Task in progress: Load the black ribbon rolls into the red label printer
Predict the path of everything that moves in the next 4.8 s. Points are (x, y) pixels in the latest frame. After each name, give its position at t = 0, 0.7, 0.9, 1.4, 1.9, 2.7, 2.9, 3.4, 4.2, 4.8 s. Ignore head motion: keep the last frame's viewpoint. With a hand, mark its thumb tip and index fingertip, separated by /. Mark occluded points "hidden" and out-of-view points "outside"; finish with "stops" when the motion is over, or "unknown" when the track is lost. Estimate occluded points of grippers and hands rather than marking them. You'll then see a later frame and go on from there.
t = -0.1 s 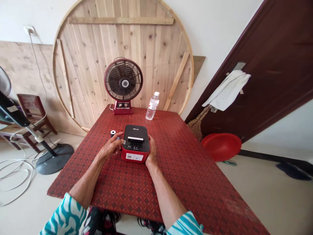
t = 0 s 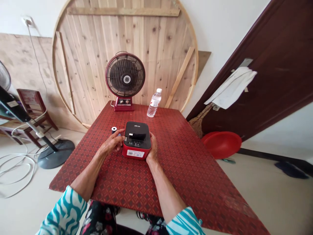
black ribbon roll with white core: hidden (136, 136) (136, 136) (136, 135) (136, 134) (116, 122) (115, 124) stops
black ribbon roll with white core: (114, 131) (114, 131) (114, 131) (114, 131) (114, 131) (114, 131) (114, 131) (115, 133) (135, 134) (137, 138)
left hand: (124, 138)/(125, 131) (124, 130)/(123, 130) (129, 130)/(130, 129) (135, 136)/(139, 136) (135, 135)/(138, 133) (116, 123)/(115, 118) (117, 126)/(115, 120) (115, 136)/(114, 131) (132, 136)/(136, 136) (130, 137)/(133, 138)

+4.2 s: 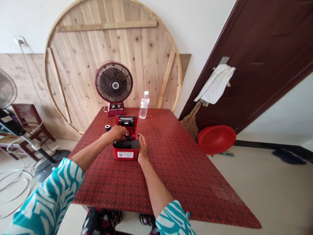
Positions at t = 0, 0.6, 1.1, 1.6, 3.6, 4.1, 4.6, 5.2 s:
left hand: (124, 139)/(128, 138) (119, 139)/(124, 140) (124, 148)/(126, 145) (120, 148)/(119, 139) (116, 139)/(117, 134) (116, 141)/(117, 133) (116, 141)/(116, 133) (124, 131)/(126, 130)
right hand: (139, 137)/(137, 134) (139, 137)/(137, 134) (142, 119)/(139, 117) (143, 133)/(136, 134) (143, 138)/(138, 135) stops

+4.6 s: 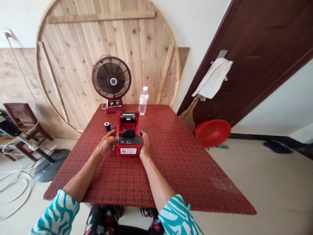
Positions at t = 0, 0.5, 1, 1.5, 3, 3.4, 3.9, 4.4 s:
black ribbon roll with white core: (108, 127) (108, 127) (108, 127) (108, 127) (108, 127) (103, 119) (127, 132) (128, 133)
black ribbon roll with white core: (128, 133) (130, 129) (127, 132) (127, 133) (105, 134) stops
left hand: (117, 139)/(116, 131) (124, 128)/(127, 127) (130, 133)/(131, 133) (126, 133)/(130, 134) (107, 128)/(107, 124) (104, 121)/(103, 119) (128, 133)/(131, 129) (130, 133)/(131, 133)

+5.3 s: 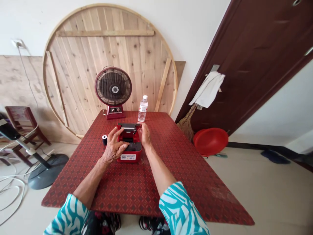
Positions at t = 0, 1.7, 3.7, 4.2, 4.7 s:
left hand: (125, 145)/(128, 144) (118, 142)/(117, 137) (116, 137)/(118, 135) (121, 139)/(127, 141) (125, 138)/(133, 136)

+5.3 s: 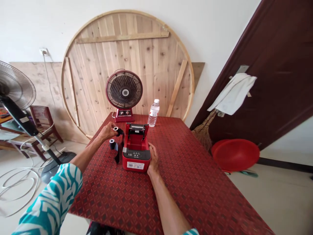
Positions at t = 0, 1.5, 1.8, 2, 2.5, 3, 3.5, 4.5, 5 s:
black ribbon roll with white core: (113, 144) (134, 145) (135, 145) stops
left hand: (117, 133)/(115, 129) (133, 147)/(138, 147) (136, 144)/(139, 144) (130, 141)/(132, 143) (126, 142)/(126, 134) (128, 144)/(132, 144) (128, 147)/(132, 147) (123, 149)/(126, 146) (123, 145)/(124, 140)
right hand: (150, 147)/(147, 144) (149, 147)/(146, 143) (148, 146)/(145, 143) (149, 146)/(146, 143) (149, 147)/(146, 144) (148, 147)/(146, 144) (150, 126)/(144, 126) (152, 146)/(145, 144) unknown

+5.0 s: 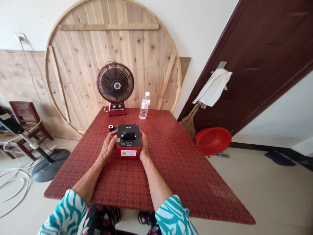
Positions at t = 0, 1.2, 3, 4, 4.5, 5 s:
black ribbon roll with white core: (112, 129) (112, 129) (112, 129) (112, 129) (107, 122) (130, 134)
black ribbon roll with white core: (129, 136) (129, 136) (129, 132) (110, 137) (110, 137) hidden
left hand: (117, 135)/(118, 132) (117, 139)/(117, 131) (129, 134)/(132, 132) (109, 130)/(107, 126) (107, 120)/(108, 118) (131, 135)/(131, 133)

